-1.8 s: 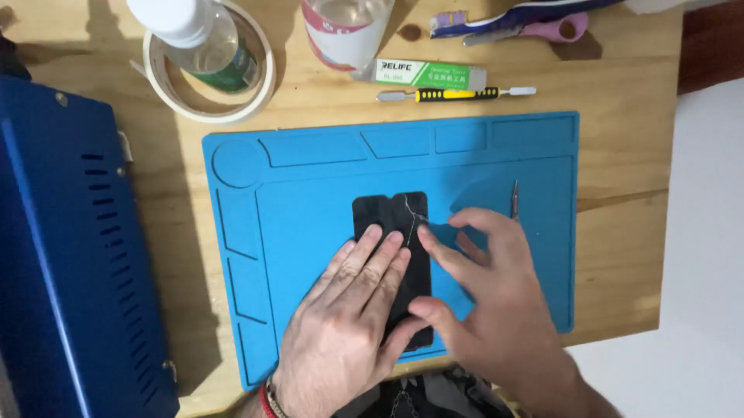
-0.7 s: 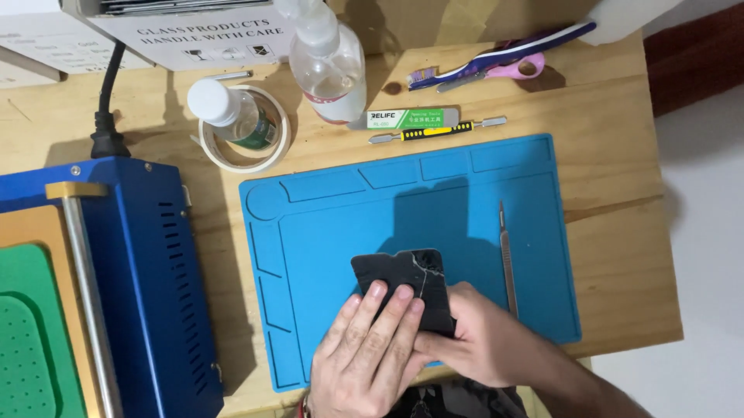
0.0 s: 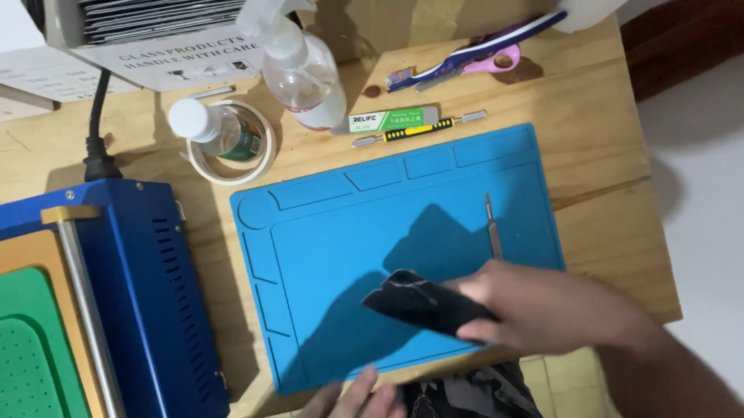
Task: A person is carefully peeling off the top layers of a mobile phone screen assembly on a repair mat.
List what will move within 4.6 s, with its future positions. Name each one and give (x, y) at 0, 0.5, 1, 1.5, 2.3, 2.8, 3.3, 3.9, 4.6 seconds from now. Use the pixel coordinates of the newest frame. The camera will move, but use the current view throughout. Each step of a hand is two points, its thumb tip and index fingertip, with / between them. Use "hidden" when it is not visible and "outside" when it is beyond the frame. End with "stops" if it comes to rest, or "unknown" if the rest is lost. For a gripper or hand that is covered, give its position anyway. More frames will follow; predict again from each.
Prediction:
black phone screen assembly: (432, 309) (395, 311) (349, 264) (345, 297) (360, 286) (365, 276) (362, 271) (370, 266) (387, 272)
small strip of clear film: hidden hidden hidden hidden hidden hidden (396, 245) (396, 239) (394, 230)
left hand: outside/(398, 392) (349, 323)/(388, 245) (315, 255)/(330, 189) (275, 294)/(379, 215) (319, 324)/(387, 213) (374, 263)/(385, 224) (368, 258)/(382, 219) (373, 253)/(381, 215) (377, 248)/(395, 210)
right hand: (463, 336)/(431, 322) (430, 359)/(397, 246) (387, 293)/(379, 267) (373, 263)/(384, 267) (396, 243)/(402, 246) (397, 257)/(411, 248) (403, 252)/(418, 248) (412, 237)/(421, 227) (409, 221)/(425, 215)

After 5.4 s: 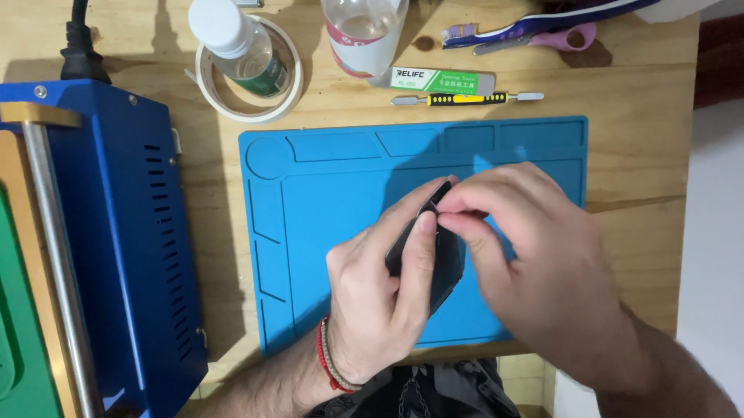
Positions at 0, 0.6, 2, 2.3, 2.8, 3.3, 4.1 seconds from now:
small strip of clear film: (435, 208) (438, 200) (443, 194) (438, 201) (438, 199) (438, 197) (443, 192)
left hand: (426, 223)/(442, 181) (424, 211)/(446, 185) (420, 203)/(443, 180) (436, 208)/(453, 183) (461, 245)/(482, 204) (435, 218)/(458, 199) (434, 213)/(456, 190)
right hand: (456, 205)/(449, 209) (469, 188)/(464, 200) (462, 188)/(456, 195) (436, 209)/(470, 144) (435, 200)/(463, 191) (453, 190)/(475, 173) (468, 177)/(487, 164)

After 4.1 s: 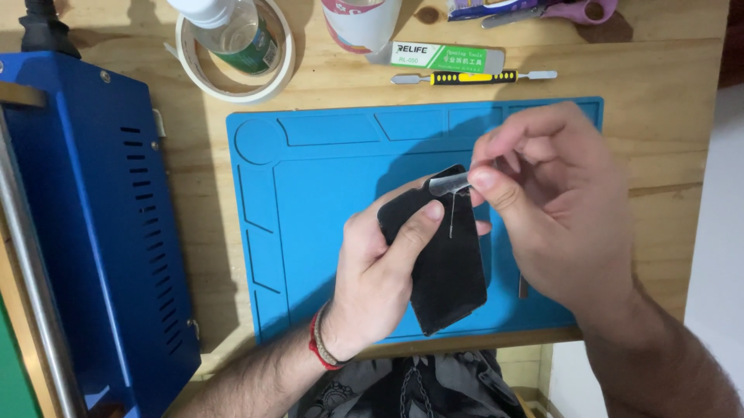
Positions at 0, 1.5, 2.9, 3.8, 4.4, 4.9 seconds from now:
black phone screen assembly: (439, 250) (439, 244) (443, 243) (446, 246) (458, 253) (423, 249)
small strip of clear film: (449, 183) (441, 181) (457, 183) (449, 190) (512, 157) hidden
left hand: (439, 206)/(462, 181) (438, 198)/(461, 178) (441, 199)/(463, 182) (446, 206)/(468, 186) (464, 220)/(496, 204) (417, 219)/(446, 194)
right hand: (476, 167)/(497, 154) (459, 170)/(464, 180) (486, 168)/(494, 175) (467, 176)/(475, 172) (513, 142)/(522, 131) (520, 139)/(506, 103)

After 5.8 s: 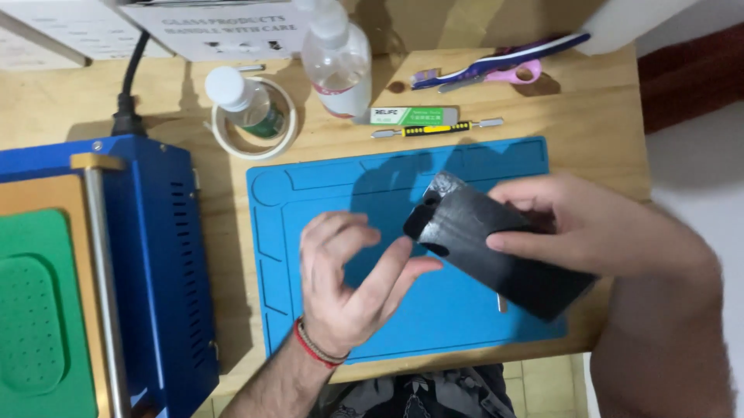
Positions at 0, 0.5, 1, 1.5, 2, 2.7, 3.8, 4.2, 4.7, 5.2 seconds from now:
black phone screen assembly: (498, 246) (471, 259) (425, 288) (415, 281) (407, 267) (392, 250) (399, 259) (403, 245) (374, 249) (390, 248)
left hand: (438, 259)/(407, 239) (397, 230)/(404, 231) (408, 235)/(412, 250) (401, 227)/(406, 245) (311, 220)/(389, 187) (334, 234)/(416, 189) (383, 223)/(431, 241) (430, 243)/(422, 254) (386, 219)/(400, 215) (405, 228)/(409, 243)
right hand: (487, 246)/(480, 245) (482, 275)/(461, 233) (426, 258)/(475, 263) (429, 265)/(449, 272) (431, 233)/(420, 236) (429, 209)/(429, 209) (439, 209)/(444, 213) (450, 208)/(447, 211) (509, 175)/(507, 173) (423, 212)/(427, 203)

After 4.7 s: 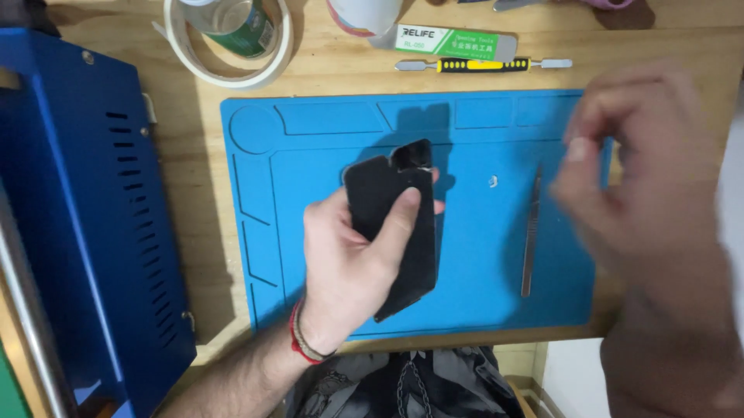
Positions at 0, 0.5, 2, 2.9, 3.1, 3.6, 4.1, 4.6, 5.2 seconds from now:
black phone screen assembly: (393, 226) (417, 229) (404, 217) (413, 232) (425, 245) (436, 255) (427, 247) (416, 240) (421, 244)
left hand: (414, 190)/(429, 184) (441, 207)/(442, 224) (411, 172)/(419, 167) (434, 215)/(447, 208) (453, 229)/(472, 215) (463, 241)/(486, 244) (446, 223)/(424, 255) (428, 207)/(408, 246) (435, 210)/(446, 197)
right hand: (583, 144)/(580, 141) (464, 185)/(474, 175) (560, 189)/(559, 187) (550, 206)/(538, 218) (531, 140)/(544, 189) (566, 169)/(600, 224) (488, 199)/(490, 195) (446, 221)/(463, 182) (463, 220)/(470, 196)

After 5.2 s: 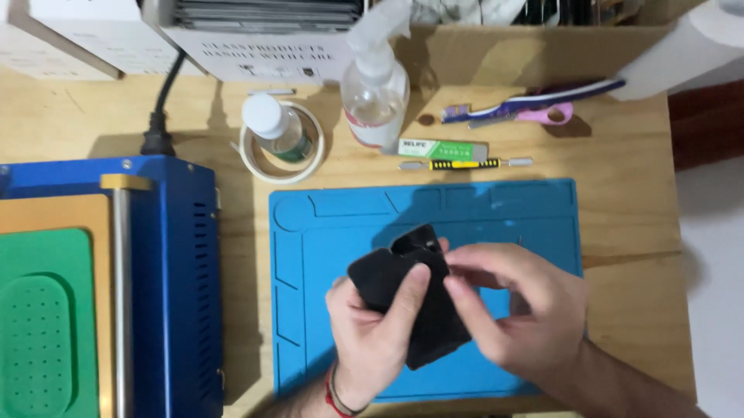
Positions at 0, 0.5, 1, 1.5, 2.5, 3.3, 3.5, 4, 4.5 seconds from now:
black phone screen assembly: (416, 295) (424, 285) (419, 286) (406, 283) (391, 282) (422, 285) (424, 283) (406, 279) (418, 286)
left hand: (425, 267)/(435, 258) (438, 276)/(447, 262) (435, 276)/(438, 256) (420, 257)/(426, 245) (410, 258)/(416, 241) (434, 279)/(441, 255) (438, 277)/(445, 255) (425, 262)/(434, 252) (436, 279)/(434, 251)
right hand: (451, 277)/(455, 258) (461, 250)/(465, 257) (463, 256)/(466, 262) (494, 240)/(494, 243) (429, 289)/(419, 260) (457, 260)/(463, 253) (456, 261)/(465, 259) (471, 240)/(459, 242) (464, 255)/(459, 253)

